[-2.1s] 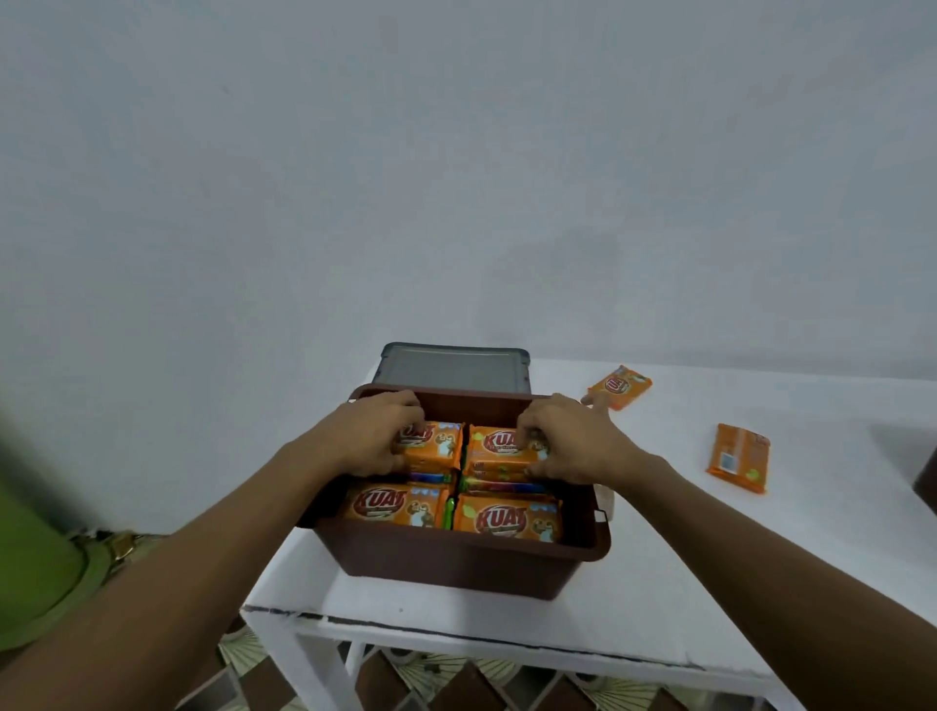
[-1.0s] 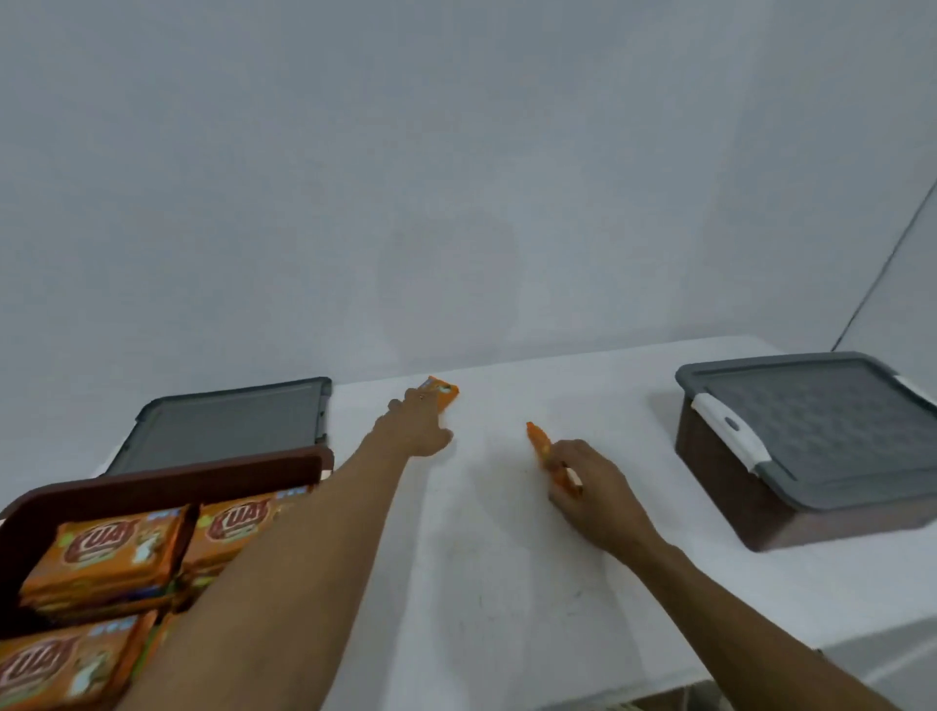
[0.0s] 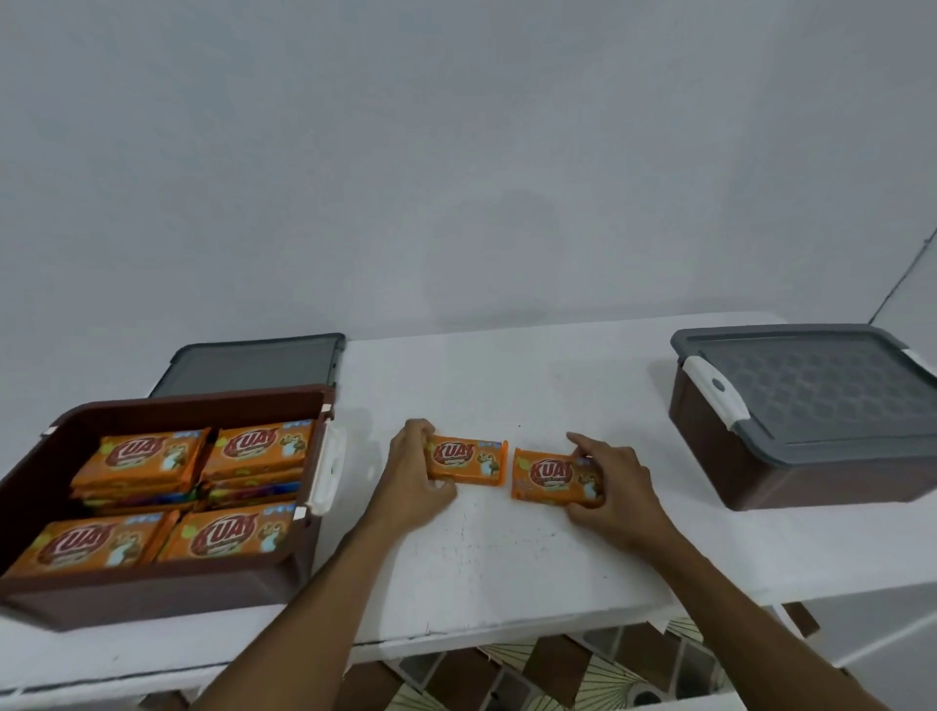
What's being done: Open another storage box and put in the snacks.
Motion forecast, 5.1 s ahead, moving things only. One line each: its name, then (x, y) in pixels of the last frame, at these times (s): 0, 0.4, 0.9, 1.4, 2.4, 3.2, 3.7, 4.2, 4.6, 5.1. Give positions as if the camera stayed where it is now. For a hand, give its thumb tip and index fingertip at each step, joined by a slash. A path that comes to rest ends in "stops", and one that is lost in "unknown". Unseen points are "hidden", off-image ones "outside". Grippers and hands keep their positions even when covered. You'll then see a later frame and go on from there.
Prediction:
orange snack packet: (466, 459) (460, 457) (461, 458) (453, 401) (93, 533) (90, 543) stops
orange snack packet: (555, 478) (559, 477) (559, 478) (540, 423) (198, 521) (217, 527) (225, 530) stops
gray plastic lid: (252, 368) (252, 368) (252, 368) (252, 368) (252, 368) (252, 368) (252, 368) (252, 368) (250, 379) (247, 324)
left hand: (452, 485)/(438, 432) (448, 486)/(444, 432) (451, 489)/(446, 437) (446, 432)/(447, 378) (64, 559)/(119, 513) (79, 545)/(133, 513) (102, 520)/(143, 501) (157, 339)/(162, 346) (181, 358)/(174, 375) (95, 288)/(145, 323)
right hand: (566, 508)/(566, 437) (567, 507)/(566, 442) (564, 506)/(568, 458) (543, 455)/(546, 409) (219, 531)/(241, 496) (225, 513)/(209, 498) (210, 483)/(196, 481) (286, 346)/(279, 347) (303, 359)/(318, 355) (336, 295)/(323, 317)

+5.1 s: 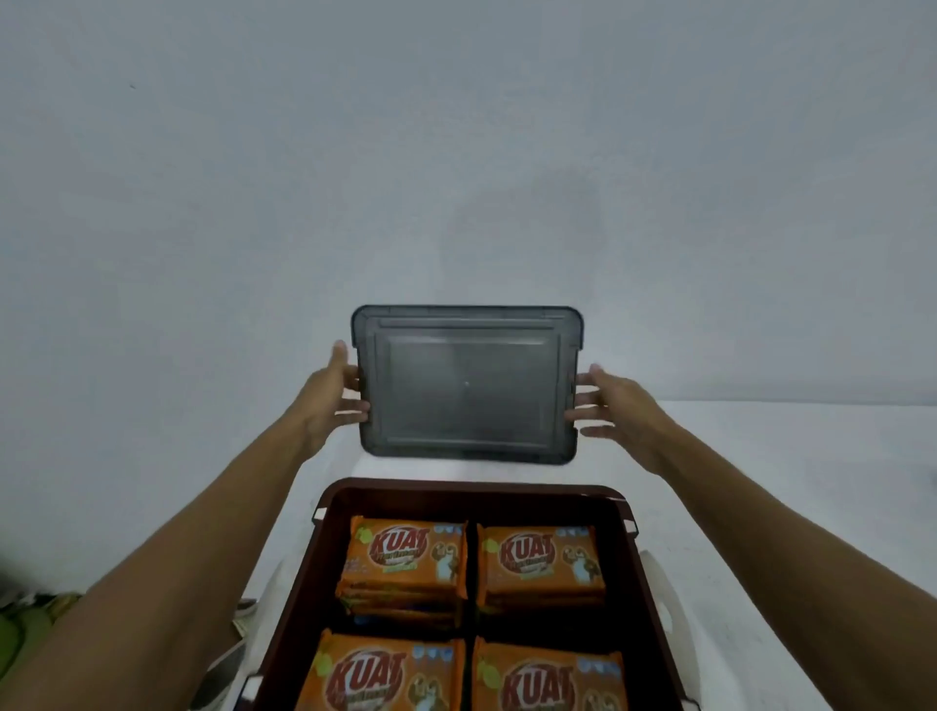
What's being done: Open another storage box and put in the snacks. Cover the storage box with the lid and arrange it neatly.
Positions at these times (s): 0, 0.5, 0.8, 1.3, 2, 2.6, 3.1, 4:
gray plastic lid: (467, 384) (478, 504) (477, 571) (491, 573) (734, 566) (731, 564) (732, 567) (783, 595)
brown storage box: (468, 608) (468, 608) (468, 608) (487, 638) (685, 650) (718, 685) outside outside
left hand: (342, 341)/(375, 378) (353, 462)/(336, 423) (335, 527)/(333, 493) (348, 535)/(363, 545) (614, 524)/(605, 524) (637, 573)/(590, 553) (641, 578)/(607, 532) outside/(672, 591)
right hand: (591, 368)/(566, 390) (614, 500)/(615, 465) (626, 565)/(625, 514) (647, 571)/(654, 530) outside/(929, 565) outside outside outside

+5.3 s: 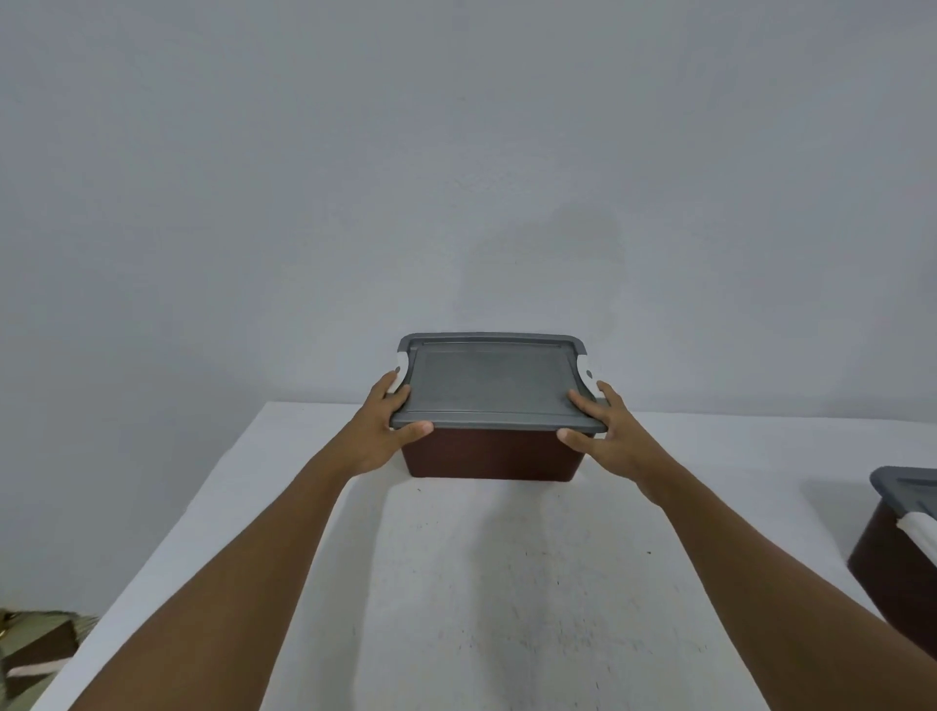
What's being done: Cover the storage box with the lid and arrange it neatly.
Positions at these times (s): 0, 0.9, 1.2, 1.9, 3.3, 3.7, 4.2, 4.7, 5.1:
brown storage box with gray lid: (899, 550) (899, 550) (899, 550) outside (770, 557) (750, 519) (686, 433) (657, 408) (656, 407)
left hand: (431, 422)/(406, 383) (507, 464)/(498, 414) (760, 536)/(742, 528) outside/(893, 534) outside/(748, 546) (853, 659)/(728, 507) (732, 479)/(661, 424) (680, 429)/(620, 391) (637, 424)/(605, 378)
right hand: (557, 432)/(568, 393) (669, 490)/(667, 477) (935, 531)/(912, 521) outside outside outside (843, 483)/(856, 442) (782, 438)/(799, 408) (773, 433)/(784, 396)

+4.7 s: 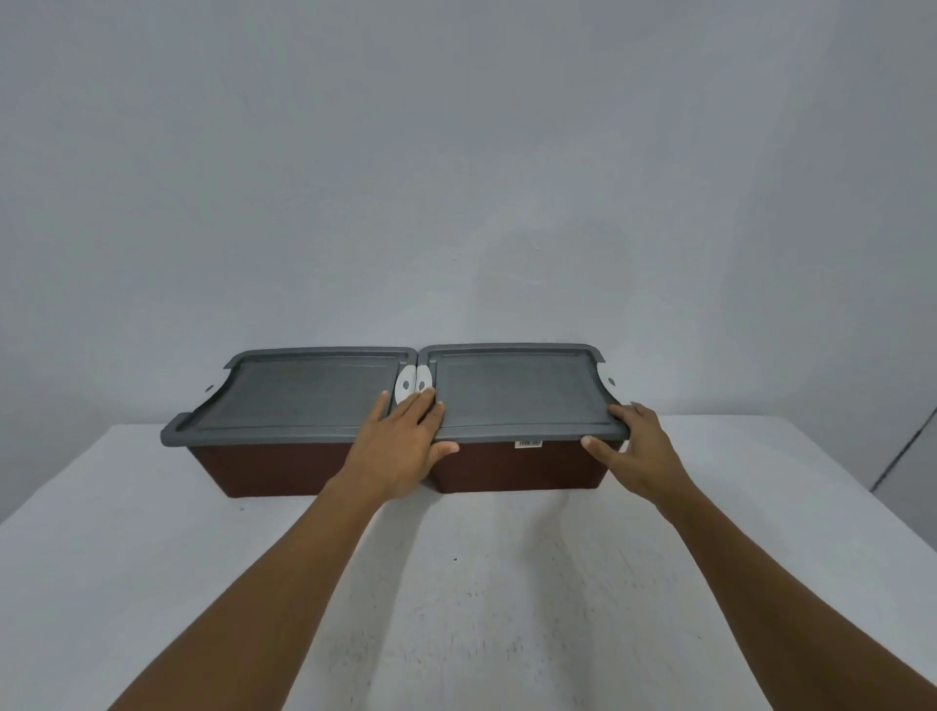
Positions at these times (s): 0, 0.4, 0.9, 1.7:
left hand: (458, 437)/(438, 400) (425, 434)/(418, 388) (360, 435)/(349, 396) (338, 461)/(336, 418)
right hand: (581, 440)/(608, 410) (576, 435)/(595, 399) (446, 440)/(453, 417) (440, 461)/(455, 418)

